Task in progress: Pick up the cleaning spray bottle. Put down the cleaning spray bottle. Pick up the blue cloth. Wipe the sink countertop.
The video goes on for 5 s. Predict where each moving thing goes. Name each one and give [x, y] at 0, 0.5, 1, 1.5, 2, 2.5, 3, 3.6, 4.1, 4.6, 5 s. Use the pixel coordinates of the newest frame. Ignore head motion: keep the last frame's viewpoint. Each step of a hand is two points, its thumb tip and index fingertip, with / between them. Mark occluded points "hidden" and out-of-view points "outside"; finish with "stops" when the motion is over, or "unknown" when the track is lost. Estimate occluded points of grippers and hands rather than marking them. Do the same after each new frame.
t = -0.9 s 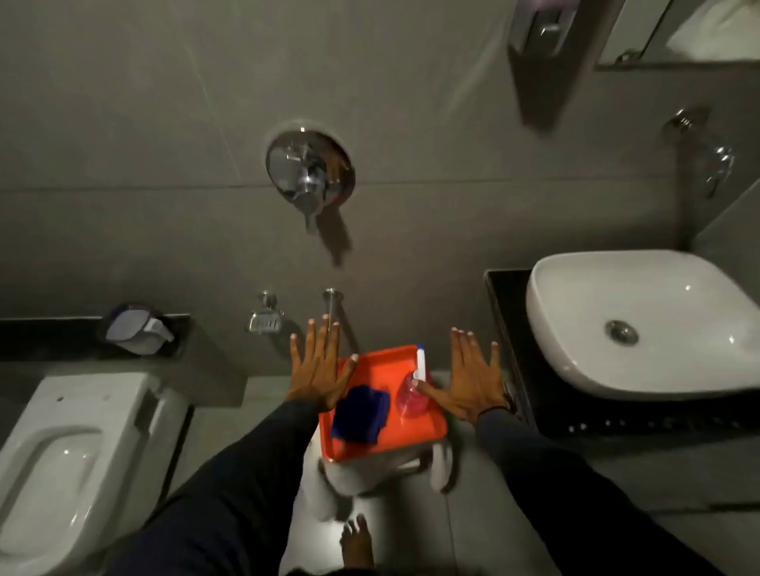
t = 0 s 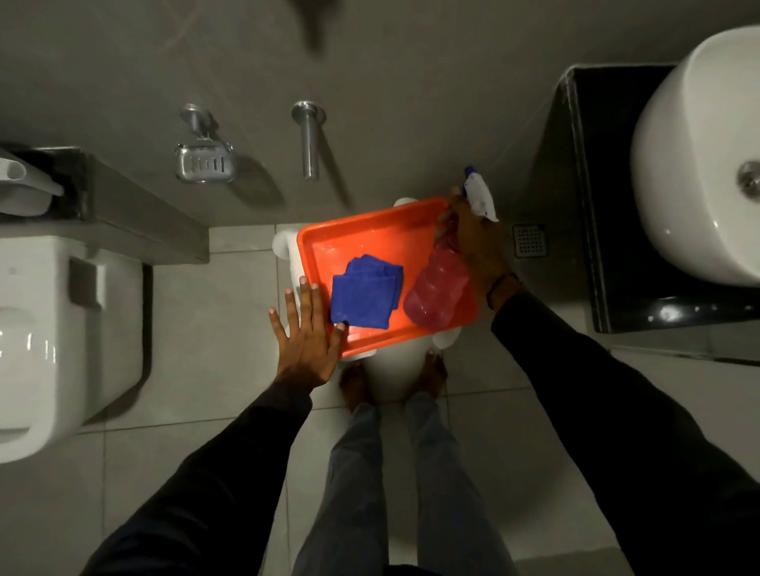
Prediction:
pink spray bottle: [446, 267] [429, 372] [438, 356] [439, 264] stops
blue cloth: [366, 292] [366, 292] [366, 292] [366, 292] [366, 292] [366, 298] [454, 339] [659, 350] [641, 314] [655, 304] outside
left hand: [342, 324]/[313, 288] [344, 323]/[313, 288] [344, 325]/[312, 290] [348, 326]/[314, 290] [347, 294]/[342, 259] [359, 293]/[359, 277] [448, 349]/[447, 343] [665, 348]/[656, 340] [638, 312]/[619, 291] [737, 194]/[703, 155] [743, 191]/[695, 155]
right hand: [449, 202]/[448, 207] [382, 309]/[389, 306] [400, 293]/[406, 268] [438, 241]/[443, 244] [385, 311]/[406, 304] [373, 308]/[380, 302] [480, 356]/[488, 347] [696, 359]/[693, 361] [677, 334]/[687, 304] [666, 346]/[663, 300] outside

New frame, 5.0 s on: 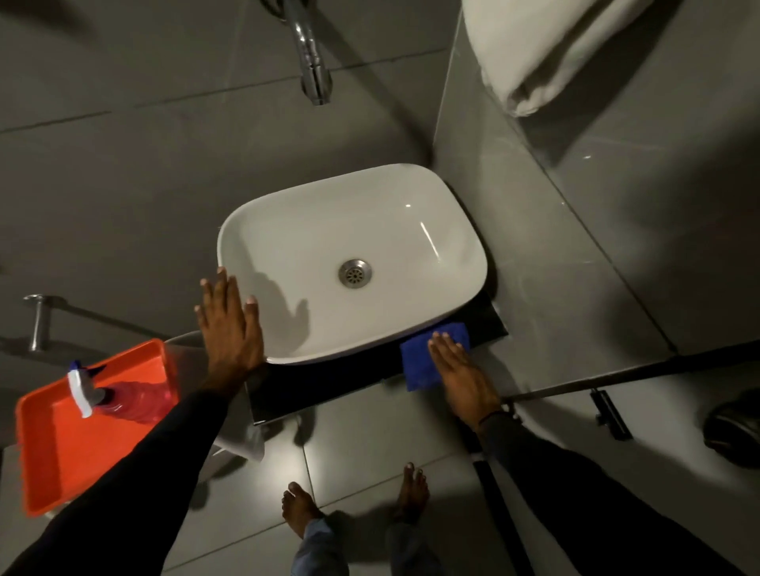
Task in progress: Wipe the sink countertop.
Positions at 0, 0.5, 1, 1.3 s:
blue cloth: [432, 355] [447, 350] [270, 409] [257, 413]
left hand: [248, 301]/[231, 281] [248, 300]/[228, 280] [214, 382]/[224, 383] [248, 423]/[248, 416]
right hand: [466, 368]/[444, 333] [459, 366]/[445, 329] [281, 435]/[263, 391] [274, 407]/[281, 376]

